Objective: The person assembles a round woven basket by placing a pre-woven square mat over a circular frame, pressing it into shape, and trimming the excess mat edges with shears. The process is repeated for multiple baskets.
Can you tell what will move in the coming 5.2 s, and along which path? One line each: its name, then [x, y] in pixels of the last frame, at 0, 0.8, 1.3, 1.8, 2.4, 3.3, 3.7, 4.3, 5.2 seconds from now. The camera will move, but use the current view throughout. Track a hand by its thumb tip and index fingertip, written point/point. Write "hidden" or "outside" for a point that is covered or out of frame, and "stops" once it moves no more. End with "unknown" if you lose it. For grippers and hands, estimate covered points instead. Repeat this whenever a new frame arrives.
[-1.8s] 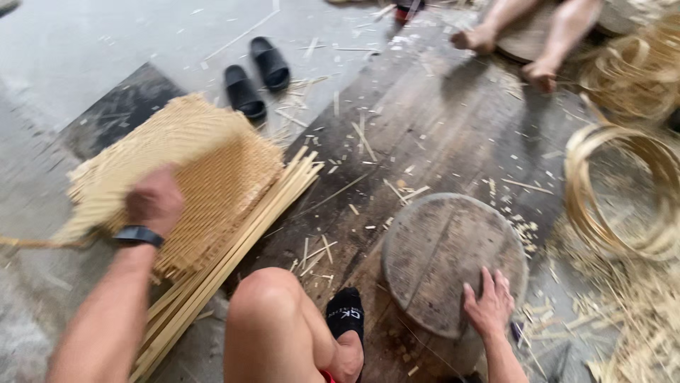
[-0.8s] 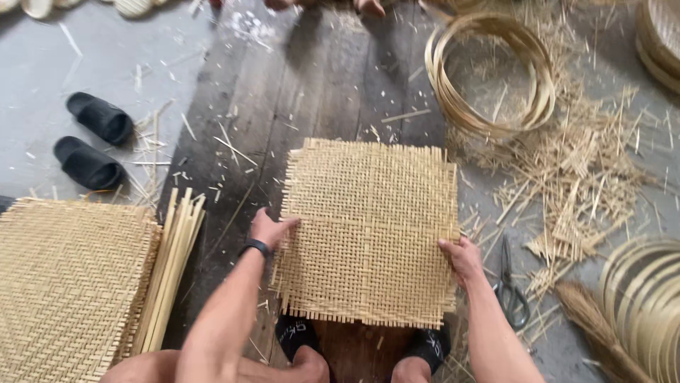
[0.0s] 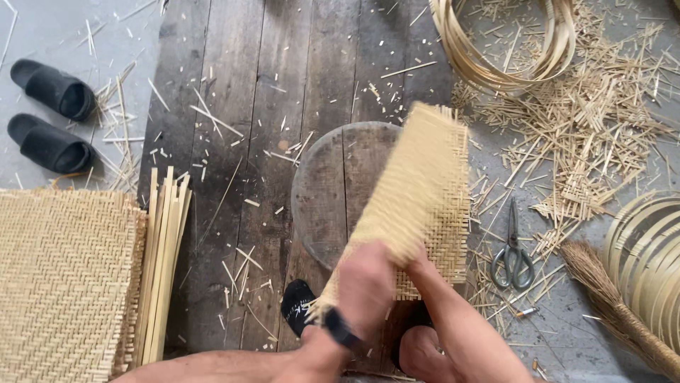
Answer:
square woven bamboo mat: [409, 202] [363, 202] [350, 207] [344, 194] [374, 205] stops
bamboo hoop: hidden hidden outside outside outside [461, 181] [416, 224] [404, 225] [384, 208]
left hand: [378, 255]/[381, 256] [299, 203]/[262, 173] [365, 271]/[349, 214] [345, 269]/[332, 218] [390, 178]/[373, 159] [391, 247]/[367, 222] [238, 181]/[266, 204] [238, 206]/[256, 232] [294, 213]/[286, 203]
right hand: [369, 237]/[377, 204] [359, 238]/[367, 203] [638, 258]/[647, 256] [670, 314]/[673, 315] [671, 321]/[670, 314] [604, 190]/[558, 166] [563, 187]/[526, 177] [533, 201]/[514, 198] [456, 211]/[460, 200]

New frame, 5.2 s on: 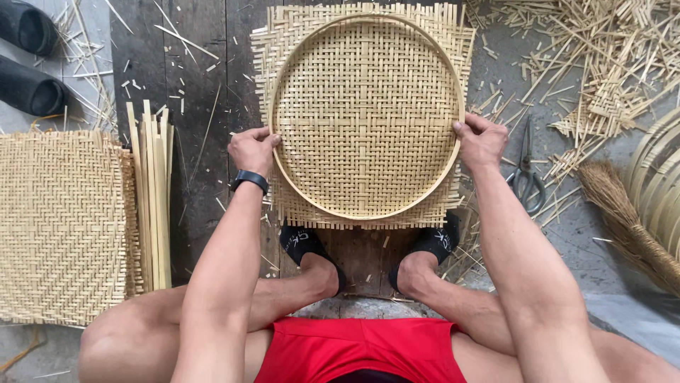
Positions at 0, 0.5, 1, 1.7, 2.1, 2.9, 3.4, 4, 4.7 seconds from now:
square woven bamboo mat: [363, 117] [363, 117] [363, 117] [363, 117] [363, 117] [369, 110] [368, 114] [373, 133] [367, 136]
bamboo hoop: [367, 116] [370, 121] [366, 119] [370, 114] [369, 112] [370, 111] [371, 114] [378, 104] [377, 123]
left hand: [279, 134]/[269, 124] [279, 136]/[272, 131] [283, 136]/[277, 126] [284, 130]/[275, 118] [276, 97]/[271, 102] [348, 192]/[362, 159] [353, 216]/[363, 160] [382, 16]/[375, 30] [375, 31]/[360, 41]
right hand: [455, 121]/[460, 108] [457, 121]/[463, 114] [457, 118]/[463, 111] [457, 114]/[459, 110] [459, 107]/[463, 102] [378, 204]/[366, 166] [377, 218]/[371, 173] [390, 36]/[380, 33] [442, 63]/[431, 81]

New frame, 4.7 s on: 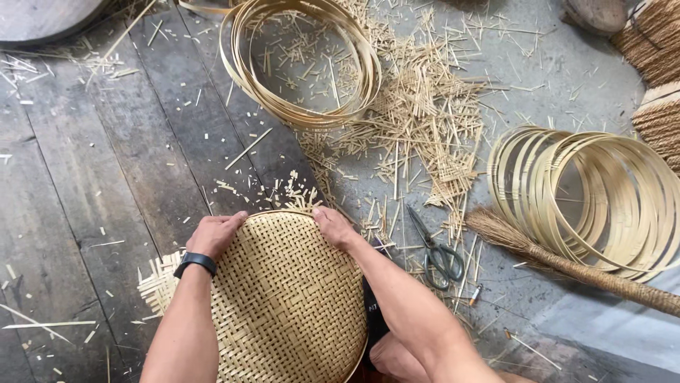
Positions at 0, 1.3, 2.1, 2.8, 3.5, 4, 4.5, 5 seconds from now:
square woven bamboo mat: [285, 298] [273, 301] [274, 293] [272, 280] [273, 278] [271, 300] [277, 307] [264, 281]
bamboo hoop: [285, 302] [272, 303] [274, 297] [273, 282] [274, 280] [271, 303] [277, 308] [264, 279]
left hand: [244, 214]/[236, 222] [165, 292]/[179, 308] [179, 266]/[186, 271] outside/[290, 363] outside/[284, 361] [290, 363]/outside [185, 351]/[181, 360] [142, 338]/[169, 319]
right hand: [314, 208]/[314, 220] [198, 243]/[215, 245] [198, 239]/[214, 236] [363, 328]/[353, 334] [346, 313]/[335, 310] [352, 321]/[345, 320] [355, 244]/[366, 237] [363, 206]/[342, 230]

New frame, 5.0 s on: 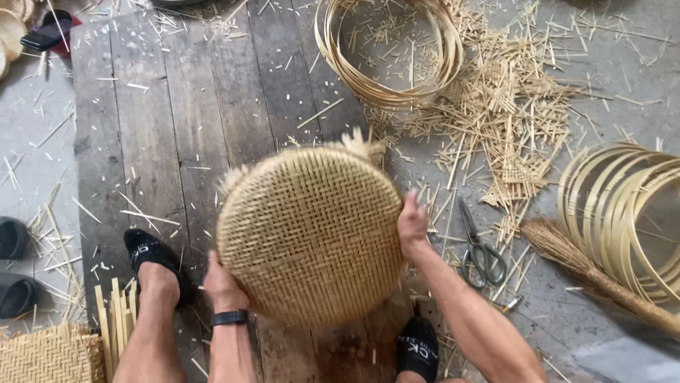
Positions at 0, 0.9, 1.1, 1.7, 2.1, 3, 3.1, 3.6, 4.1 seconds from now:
square woven bamboo mat: [310, 234] [329, 257] [329, 257] [325, 260] [325, 259] [321, 252] [321, 251] [316, 252] [316, 253]
bamboo hoop: [310, 232] [329, 257] [329, 257] [327, 260] [327, 259] [321, 252] stops
metal shears: [478, 249] [478, 249] [478, 249] [478, 249] [478, 249] [471, 254] [470, 254] [403, 253] [400, 246]
small purple clip: [420, 233] [420, 233] [420, 233] [420, 233] [418, 236] [524, 257] stops
left hand: [208, 250]/[230, 245] [272, 264]/[254, 261] [274, 264]/[249, 264] [315, 183]/[299, 165] [331, 269]/[280, 263] [315, 276]/[279, 261] [312, 271]/[281, 256] [307, 276]/[278, 260] [306, 279]/[278, 263]
right hand: [415, 187]/[390, 207] [382, 233]/[391, 218] [378, 230]/[391, 211] [474, 270]/[502, 256] [416, 246]/[419, 227] [467, 274]/[485, 261] [465, 279]/[473, 271] [406, 277]/[428, 266] [422, 261]/[424, 261]

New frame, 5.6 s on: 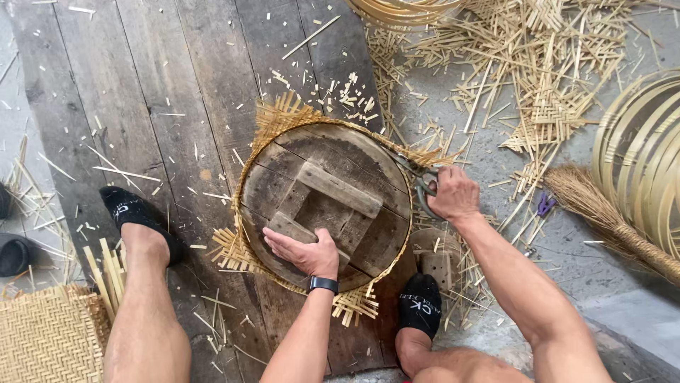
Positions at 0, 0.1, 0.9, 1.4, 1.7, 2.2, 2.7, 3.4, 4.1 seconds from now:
metal shears: [419, 178] [415, 168] [422, 170] [419, 173] [418, 179] [416, 162] [426, 166] [405, 153] [412, 156]
left hand: [316, 230]/[260, 229] [317, 230]/[261, 229] [305, 227]/[253, 203] [302, 220]/[258, 183] [305, 210]/[272, 170] [303, 211]/[270, 169] [305, 200]/[286, 150] [319, 226]/[262, 228] [311, 226]/[254, 208]
right hand: [427, 180]/[441, 171] [421, 179]/[440, 169] [434, 177]/[445, 167] [435, 179]/[440, 178] [424, 196]/[443, 187] [418, 161]/[432, 156] [431, 169]/[440, 165] [408, 157]/[436, 146] [425, 164]/[435, 162]

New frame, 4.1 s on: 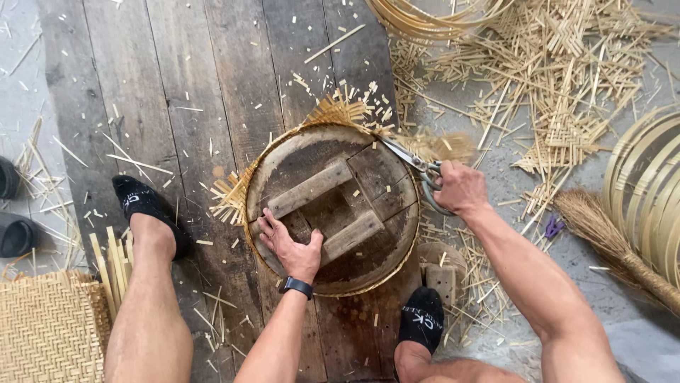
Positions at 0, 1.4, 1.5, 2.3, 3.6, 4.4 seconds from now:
metal shears: [423, 169] [418, 157] [419, 156] [412, 160] [431, 183] [389, 160]
left hand: [317, 231]/[263, 208] [307, 228]/[274, 185] [307, 227]/[274, 184] [305, 226]/[284, 172] [374, 219]/[338, 181] [371, 229]/[340, 187]
right hand: [436, 178]/[446, 177] [428, 164]/[439, 159] [423, 162]/[438, 149] [425, 166]/[437, 164] [438, 190]/[450, 185] [423, 176]/[438, 170]

